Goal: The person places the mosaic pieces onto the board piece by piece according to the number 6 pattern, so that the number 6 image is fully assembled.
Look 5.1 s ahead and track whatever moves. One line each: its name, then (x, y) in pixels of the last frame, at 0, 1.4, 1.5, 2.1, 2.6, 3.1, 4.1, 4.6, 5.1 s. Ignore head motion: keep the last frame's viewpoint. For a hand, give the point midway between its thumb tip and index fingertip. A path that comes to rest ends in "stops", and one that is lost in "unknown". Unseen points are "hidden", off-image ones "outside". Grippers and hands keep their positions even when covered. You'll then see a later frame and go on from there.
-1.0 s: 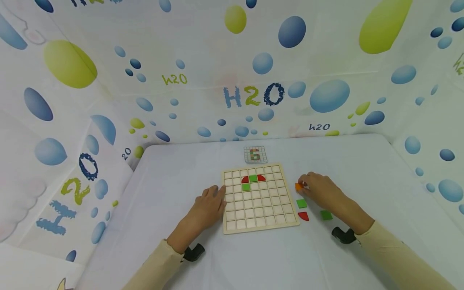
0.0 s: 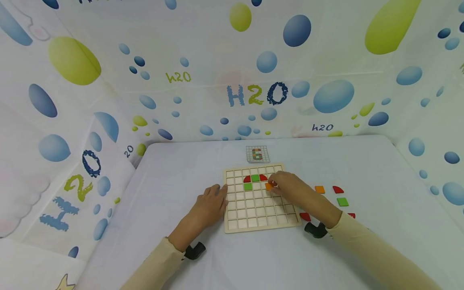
orange square tile: (270, 186) (250, 195) stops
right hand: (264, 189) (245, 198) (245, 198) (244, 197) (243, 196) (243, 197) (270, 186) (301, 183) (314, 190)

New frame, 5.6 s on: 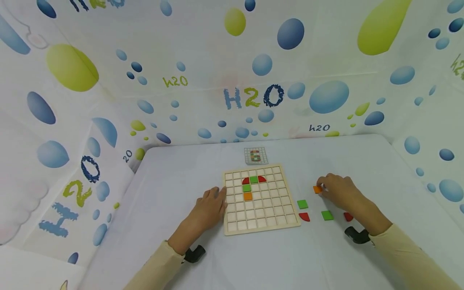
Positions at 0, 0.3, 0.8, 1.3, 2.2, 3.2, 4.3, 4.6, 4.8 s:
orange square tile: (318, 189) (317, 189) (316, 187) (306, 185) (283, 187) (261, 193) (257, 194) stops
right hand: (313, 193) (313, 192) (311, 189) (301, 187) (277, 189) (255, 195) (253, 197) stops

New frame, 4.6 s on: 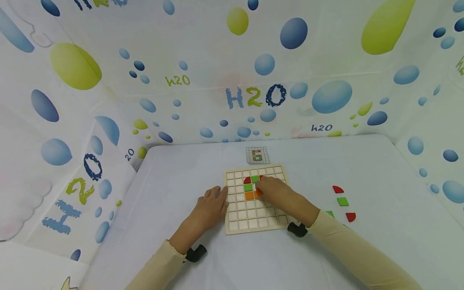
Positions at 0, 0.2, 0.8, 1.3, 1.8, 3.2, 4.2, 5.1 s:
red quarter-circle tile: (338, 190) (338, 190) (338, 190) (338, 190) hidden (338, 190) (337, 189) (308, 184)
right hand: (254, 197) (253, 197) (253, 197) (276, 186) (307, 182) (333, 192) (330, 191) (301, 186)

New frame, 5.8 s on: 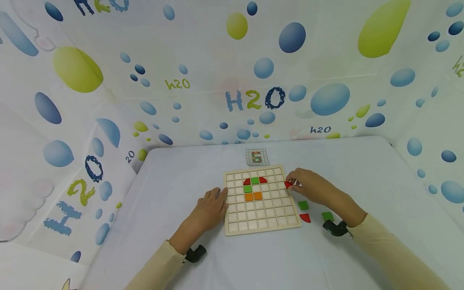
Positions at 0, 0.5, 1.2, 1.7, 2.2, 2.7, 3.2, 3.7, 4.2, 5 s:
red quarter-circle tile: (289, 184) (277, 190) (268, 194) stops
right hand: (282, 187) (270, 193) (261, 197) (259, 197) (258, 197) (258, 197) (258, 196) (274, 187) (303, 180) (337, 195)

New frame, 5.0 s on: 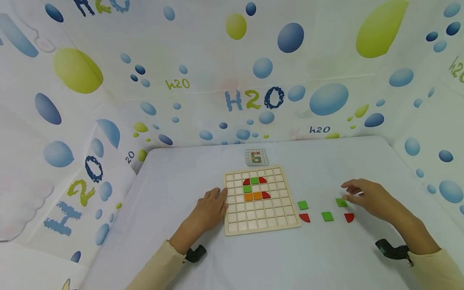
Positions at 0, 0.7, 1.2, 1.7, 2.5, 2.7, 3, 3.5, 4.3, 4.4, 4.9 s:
green square tile: (341, 202) (342, 202) (341, 202) (341, 201) (321, 191) (314, 190) (303, 192) (288, 197) (273, 203) stops
right hand: (337, 194) (335, 204) (336, 204) (335, 203) (315, 193) (308, 193) (297, 193) (282, 198) (267, 204) stops

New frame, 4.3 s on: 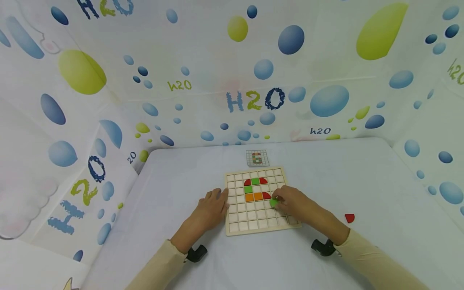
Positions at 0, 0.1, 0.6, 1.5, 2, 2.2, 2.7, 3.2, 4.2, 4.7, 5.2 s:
right hand: (268, 204) (267, 205) (265, 206) (264, 206) (263, 205) (263, 205) (263, 206) (276, 199) (334, 206) (341, 216) (344, 220)

